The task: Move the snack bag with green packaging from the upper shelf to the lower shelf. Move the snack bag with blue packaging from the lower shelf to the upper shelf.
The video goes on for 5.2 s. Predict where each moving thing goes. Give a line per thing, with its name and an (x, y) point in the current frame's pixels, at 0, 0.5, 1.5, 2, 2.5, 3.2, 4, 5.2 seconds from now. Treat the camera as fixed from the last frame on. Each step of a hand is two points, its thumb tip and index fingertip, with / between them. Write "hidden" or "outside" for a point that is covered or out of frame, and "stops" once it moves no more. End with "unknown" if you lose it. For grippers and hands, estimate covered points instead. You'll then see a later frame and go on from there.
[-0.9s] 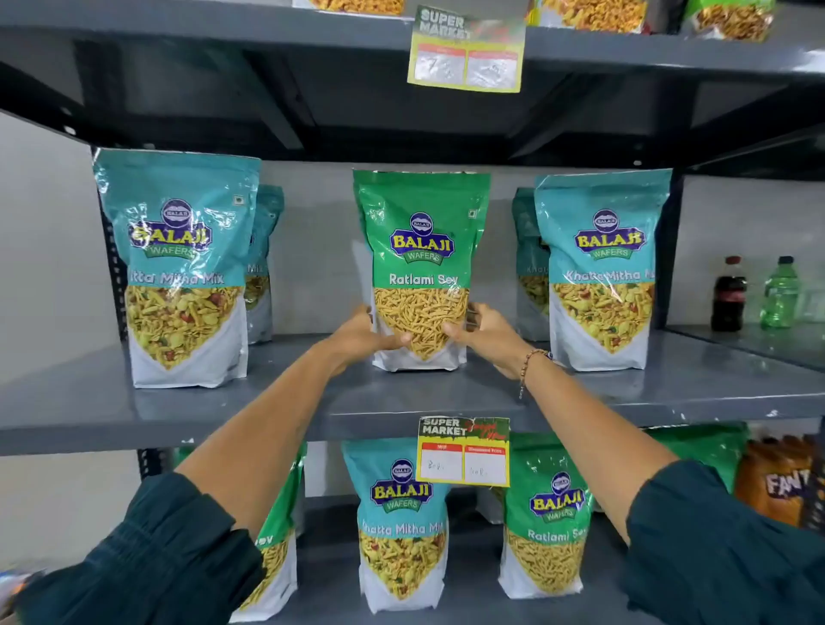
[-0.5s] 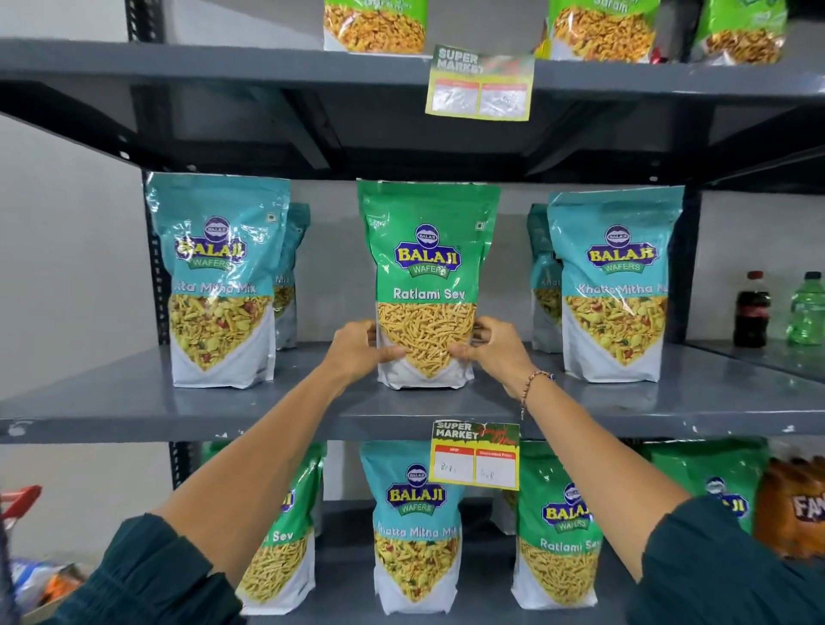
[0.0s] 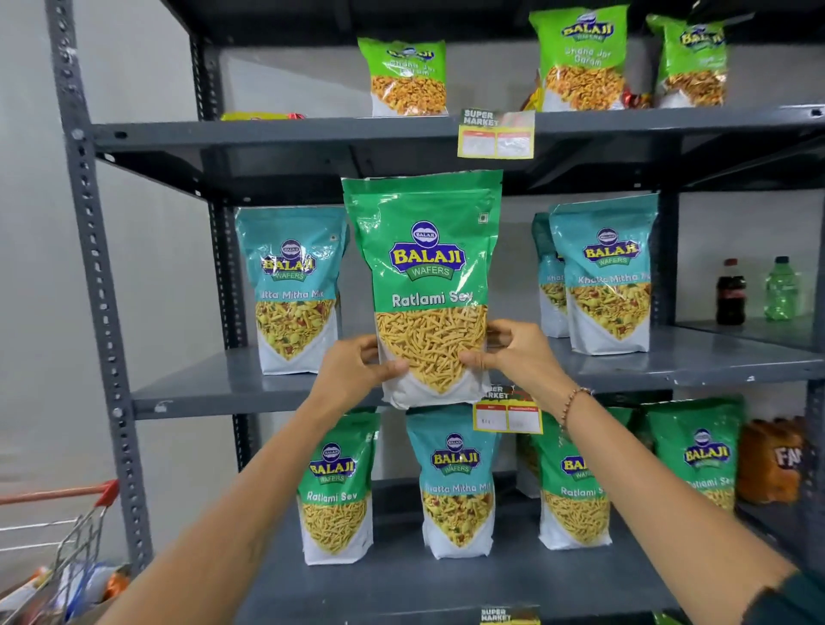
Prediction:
green Ratlami Sev snack bag: (429, 289) (401, 420) (384, 499) (376, 502) (377, 508) stops
blue Khatta Mitha snack bag: (455, 482) (455, 482) (455, 482) (455, 482) (455, 482) (455, 482) (478, 486) (509, 374)
left hand: (411, 367)/(397, 343) (376, 513)/(362, 472) (368, 569)/(349, 542) (360, 572)/(342, 544) (373, 606)/(364, 622) (465, 514)/(421, 509) (454, 536)/(447, 517) (480, 462)/(464, 430)
right hand: (455, 359)/(464, 330) (425, 509)/(438, 466) (402, 567)/(417, 532) (394, 568)/(409, 534) (441, 583)/(445, 564) (502, 535)/(510, 527) (494, 546)/(512, 534) (545, 462)/(554, 434)

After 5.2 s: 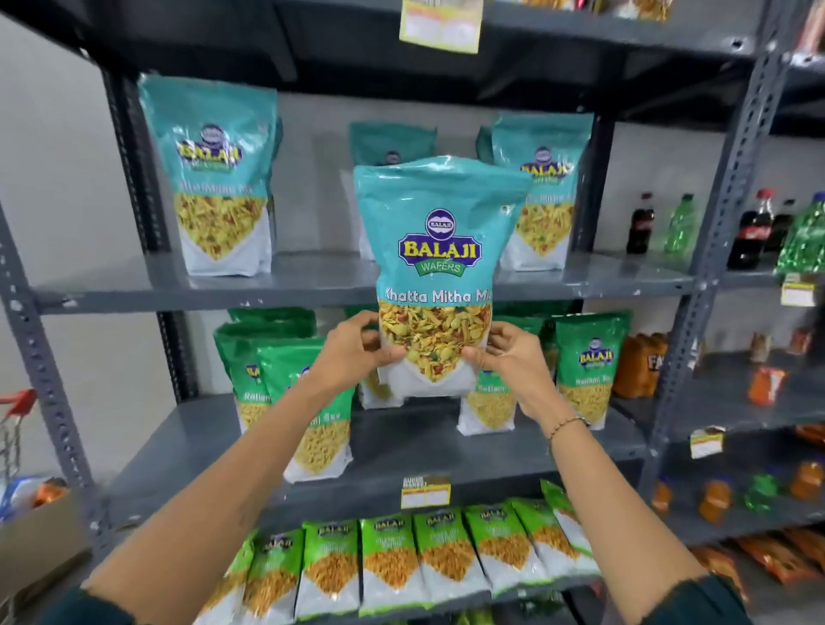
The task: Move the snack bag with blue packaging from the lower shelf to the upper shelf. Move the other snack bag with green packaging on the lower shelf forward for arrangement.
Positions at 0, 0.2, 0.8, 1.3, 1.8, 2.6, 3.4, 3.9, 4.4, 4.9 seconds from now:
green Ratlami Sev snack bag: (313, 412) (313, 412) (313, 412) (313, 412) (313, 412) (313, 412) (313, 412) (314, 402) (389, 381) (387, 383)
blue Khatta Mitha snack bag: (436, 277) (419, 227) (402, 182) (399, 199) (402, 199) (404, 268) stops
left hand: (404, 355)/(392, 329) (389, 298)/(374, 276) (379, 235)/(368, 221) (379, 244)/(366, 231) (384, 242)/(379, 237) (374, 217)/(372, 219) (274, 463)/(272, 469) (308, 454)/(287, 449) (382, 430)/(364, 419) (384, 428)/(366, 416)
right hand: (460, 354)/(471, 332) (443, 299)/(451, 281) (419, 234)/(427, 224) (416, 243)/(423, 235) (420, 243)/(425, 234) (440, 221)/(436, 223) (360, 437)/(357, 439) (335, 455)/(342, 435) (408, 429)/(411, 413) (410, 425)/(411, 411)

